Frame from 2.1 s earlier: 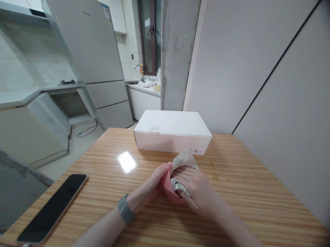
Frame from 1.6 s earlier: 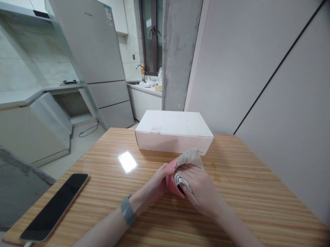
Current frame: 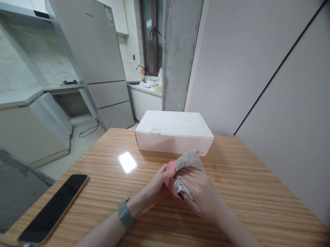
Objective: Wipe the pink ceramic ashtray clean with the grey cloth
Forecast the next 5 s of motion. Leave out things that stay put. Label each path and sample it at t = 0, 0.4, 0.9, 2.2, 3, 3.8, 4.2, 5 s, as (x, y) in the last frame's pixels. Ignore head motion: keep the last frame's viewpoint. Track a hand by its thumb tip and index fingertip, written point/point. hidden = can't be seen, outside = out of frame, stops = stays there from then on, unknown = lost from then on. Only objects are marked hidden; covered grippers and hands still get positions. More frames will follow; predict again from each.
pink ceramic ashtray: (171, 178) (172, 176) (168, 185) (173, 174) (176, 173) (169, 183) (168, 186) (169, 179)
grey cloth: (187, 168) (189, 166) (184, 171) (191, 168) (194, 166) (185, 170) (184, 171) (187, 171)
left hand: (175, 169)/(181, 167) (176, 169)/(183, 163) (171, 161)/(179, 168) (180, 180)/(179, 167) (177, 175)/(184, 168) (172, 164)/(182, 168) (169, 160)/(184, 172) (167, 160)/(183, 170)
right hand: (179, 190)/(171, 184) (179, 186)/(172, 180) (176, 196)/(169, 188) (183, 186)/(177, 188) (185, 184)/(179, 180) (177, 194)/(170, 187) (177, 197)/(169, 189) (178, 196)/(170, 186)

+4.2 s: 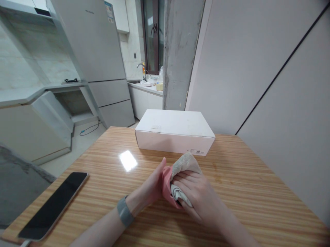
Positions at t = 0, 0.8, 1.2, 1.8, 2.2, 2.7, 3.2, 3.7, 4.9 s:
pink ceramic ashtray: (167, 185) (168, 178) (169, 178) (167, 184) (175, 175) (164, 192) (168, 176) (175, 172) (169, 178)
grey cloth: (184, 171) (187, 171) (187, 171) (185, 170) (193, 167) (181, 172) (185, 172) (193, 166) (186, 172)
left hand: (169, 159)/(184, 171) (167, 159)/(183, 169) (172, 164)/(179, 168) (171, 160)/(182, 166) (176, 170)/(183, 168) (172, 163)/(178, 172) stops
right hand: (176, 196)/(168, 188) (178, 196)/(170, 185) (177, 191)/(171, 186) (177, 194)/(169, 184) (183, 183)/(175, 179) (172, 198)/(164, 188) (176, 195)/(169, 184) (183, 186)/(175, 176) (179, 197)/(171, 190)

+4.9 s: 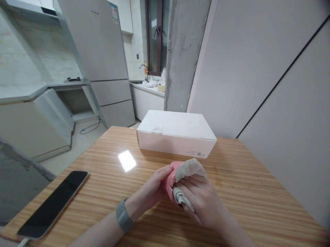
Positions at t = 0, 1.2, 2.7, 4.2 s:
pink ceramic ashtray: (171, 180) (173, 178) (175, 174) (177, 184)
grey cloth: (188, 174) (192, 172) (194, 169) (192, 162)
left hand: (172, 167)/(182, 172) (174, 170)/(182, 166) (176, 172)/(183, 167) (168, 162)/(179, 168)
right hand: (181, 199)/(173, 192) (183, 194)/(175, 182) (183, 186)/(176, 177) (195, 160)/(184, 162)

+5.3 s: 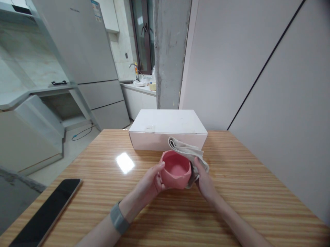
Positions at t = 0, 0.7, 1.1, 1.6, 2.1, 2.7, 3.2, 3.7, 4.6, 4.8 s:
pink ceramic ashtray: (175, 170) (175, 178) (169, 168) (178, 177) (173, 168) (175, 171) (178, 171) (183, 180) (177, 172) (173, 167)
grey cloth: (191, 154) (187, 155) (185, 157) (188, 155) (189, 155) (188, 153) (191, 152) (191, 152) (191, 151) (187, 155)
left hand: (165, 163)/(172, 162) (164, 162)/(173, 166) (161, 160)/(169, 157) (165, 164)/(170, 174) (167, 167)/(170, 164) (164, 163)/(172, 163) (159, 159)/(171, 169) (167, 173)/(173, 175) (165, 164)/(171, 165) (165, 165)/(171, 162)
right hand: (193, 156)/(183, 154) (190, 156)/(180, 157) (184, 168)/(181, 162) (191, 156)/(182, 157) (189, 159)/(182, 159) (189, 158)/(181, 157) (192, 157)/(185, 157) (194, 156)/(184, 156) (192, 157)/(185, 157) (188, 159)/(183, 161)

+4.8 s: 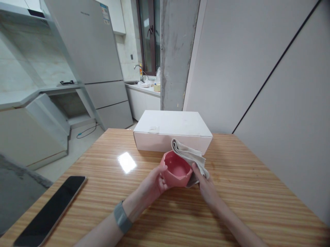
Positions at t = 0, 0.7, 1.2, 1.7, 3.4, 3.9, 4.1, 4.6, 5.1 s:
pink ceramic ashtray: (176, 169) (179, 177) (178, 171) (180, 178) (177, 169) (179, 180) (175, 172) (178, 175) (181, 172)
left hand: (169, 167)/(174, 164) (167, 163)/(178, 167) (170, 170)/(175, 164) (168, 164)/(180, 167) (167, 166)/(167, 158) (167, 164)/(175, 166) (163, 162)/(171, 162) (165, 161)/(172, 158) (174, 176)/(179, 162)
right hand: (193, 162)/(187, 163) (195, 161)/(187, 163) (194, 162)/(187, 161) (194, 161)/(187, 161) (193, 174)/(189, 166) (194, 167)/(190, 167) (192, 173)/(187, 169) (193, 176)/(190, 173) (200, 158)/(189, 155)

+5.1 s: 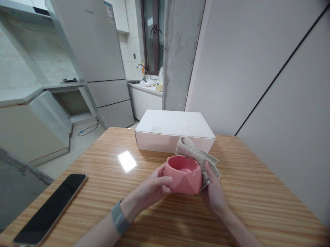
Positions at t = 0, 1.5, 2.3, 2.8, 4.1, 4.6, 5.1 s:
pink ceramic ashtray: (183, 174) (177, 172) (181, 171) (175, 174) (169, 168) (176, 169) (168, 165)
grey cloth: (200, 157) (195, 163) (198, 162) (193, 166) (191, 170) (193, 173) (192, 169)
left hand: (176, 177)/(181, 163) (168, 169)/(168, 157) (169, 165)/(168, 155) (167, 166)/(167, 157) (162, 158)/(162, 156) (164, 166)/(169, 157) (162, 159)/(159, 152)
right hand: (203, 160)/(191, 157) (197, 162)/(187, 157) (200, 160)/(193, 157) (197, 163)/(186, 159) (193, 169)/(188, 165) (196, 163)/(187, 159) (197, 167)/(190, 163)

